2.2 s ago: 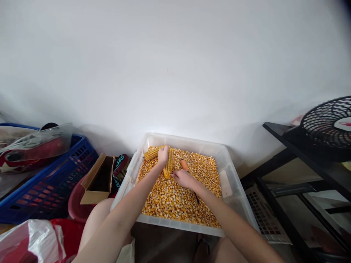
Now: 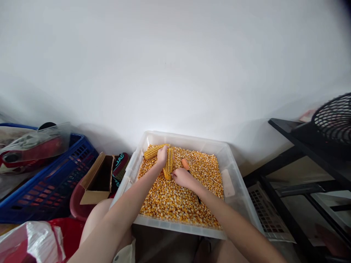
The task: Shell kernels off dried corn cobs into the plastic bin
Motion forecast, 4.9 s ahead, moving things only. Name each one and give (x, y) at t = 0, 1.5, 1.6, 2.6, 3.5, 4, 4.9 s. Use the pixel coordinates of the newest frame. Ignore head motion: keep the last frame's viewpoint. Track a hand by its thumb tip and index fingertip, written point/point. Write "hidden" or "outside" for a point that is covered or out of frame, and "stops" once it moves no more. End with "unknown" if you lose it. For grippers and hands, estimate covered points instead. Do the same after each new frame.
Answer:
dried yellow corn cob: (169, 164) hidden (166, 161) (178, 167) (167, 161) (168, 161) (170, 163)

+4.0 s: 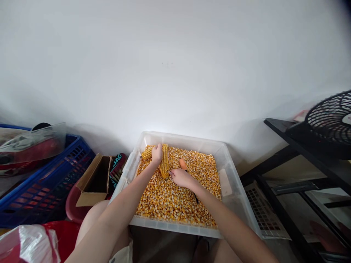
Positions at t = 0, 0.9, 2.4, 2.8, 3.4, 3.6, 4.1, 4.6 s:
dried yellow corn cob: (165, 161) (167, 163) (166, 159) (163, 155) (166, 160) (166, 160) (171, 164) (174, 170)
right hand: (170, 173)/(171, 178) (169, 172)/(168, 179) (170, 164)/(175, 167) (178, 157)/(176, 164) (173, 169)/(173, 171) (174, 170)/(173, 173) (175, 172)/(175, 176) (178, 174)/(176, 176)

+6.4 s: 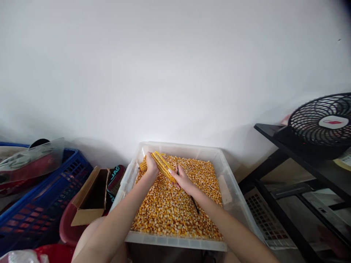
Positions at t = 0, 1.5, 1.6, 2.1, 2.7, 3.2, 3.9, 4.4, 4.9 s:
dried yellow corn cob: (165, 167) (183, 176) (182, 176) (183, 178) (180, 179) (168, 170) (167, 174) stops
small green-handled screwdriver: (178, 171) (198, 154) (197, 155) (199, 154) (196, 155) (178, 165) (178, 167) stops
right hand: (169, 170)/(176, 173) (190, 153)/(195, 158) (188, 154)/(195, 159) (190, 154)/(196, 157) (188, 154)/(192, 159) (179, 166)/(178, 170) (178, 168)/(179, 174) (178, 168)/(179, 175) (178, 169)/(177, 176)

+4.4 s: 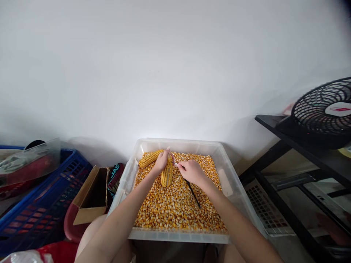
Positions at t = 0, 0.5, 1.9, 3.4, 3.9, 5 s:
dried yellow corn cob: (167, 171) (168, 173) (167, 172) hidden (162, 169) (174, 176)
left hand: (170, 147)/(175, 159) (171, 148)/(174, 160) (169, 150)/(172, 158) (179, 159)/(174, 166) (163, 148)/(168, 156) unknown

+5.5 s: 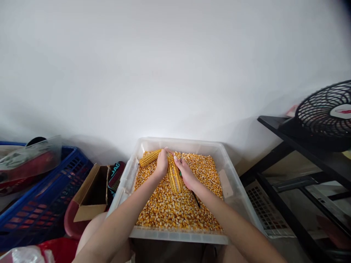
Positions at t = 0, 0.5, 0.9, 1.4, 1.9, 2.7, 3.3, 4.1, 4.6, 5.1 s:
dried yellow corn cob: (174, 174) (171, 173) (171, 175) (172, 176) (172, 177) (177, 169) (179, 165) stops
small green-handled screwdriver: (180, 167) (181, 167) (182, 166) (180, 166) (181, 164) (183, 160) (186, 158) (186, 159) (185, 160) (184, 161)
left hand: (166, 150)/(171, 155) (169, 149)/(175, 158) (174, 151)/(178, 161) (171, 151)/(175, 159) (171, 151)/(177, 162) (175, 149)/(174, 151) (178, 152)/(178, 147) (174, 153)/(176, 147) (174, 155)/(177, 151) (173, 156)/(177, 151)
right hand: (174, 159)/(174, 162) (175, 165)/(176, 165) (176, 166)/(180, 165) (172, 165)/(174, 165) (173, 165)/(174, 163) (174, 162)/(176, 158) (178, 159)/(178, 156) (176, 162)/(180, 160) (175, 163)/(181, 162) (175, 164)/(181, 163)

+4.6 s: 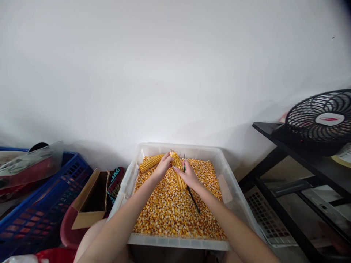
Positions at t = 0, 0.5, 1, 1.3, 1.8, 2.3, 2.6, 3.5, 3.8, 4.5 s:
dried yellow corn cob: (178, 170) (178, 171) (180, 170) (180, 170) (179, 171) (180, 171) (173, 175) (168, 175) stops
left hand: (174, 160)/(176, 156) (173, 161)/(176, 156) (177, 161)/(179, 156) (177, 162)/(178, 158) (176, 164)/(176, 157) (177, 163)/(178, 155) (176, 156)/(179, 159) (174, 155)/(175, 165) stops
right hand: (175, 168)/(181, 167) (175, 169)/(181, 168) (178, 167)/(179, 163) (178, 168)/(180, 164) (177, 170)/(180, 165) (177, 168)/(179, 163) (174, 170)/(174, 166) (177, 171)/(179, 176) (180, 169)/(181, 168) (182, 162)/(183, 169)

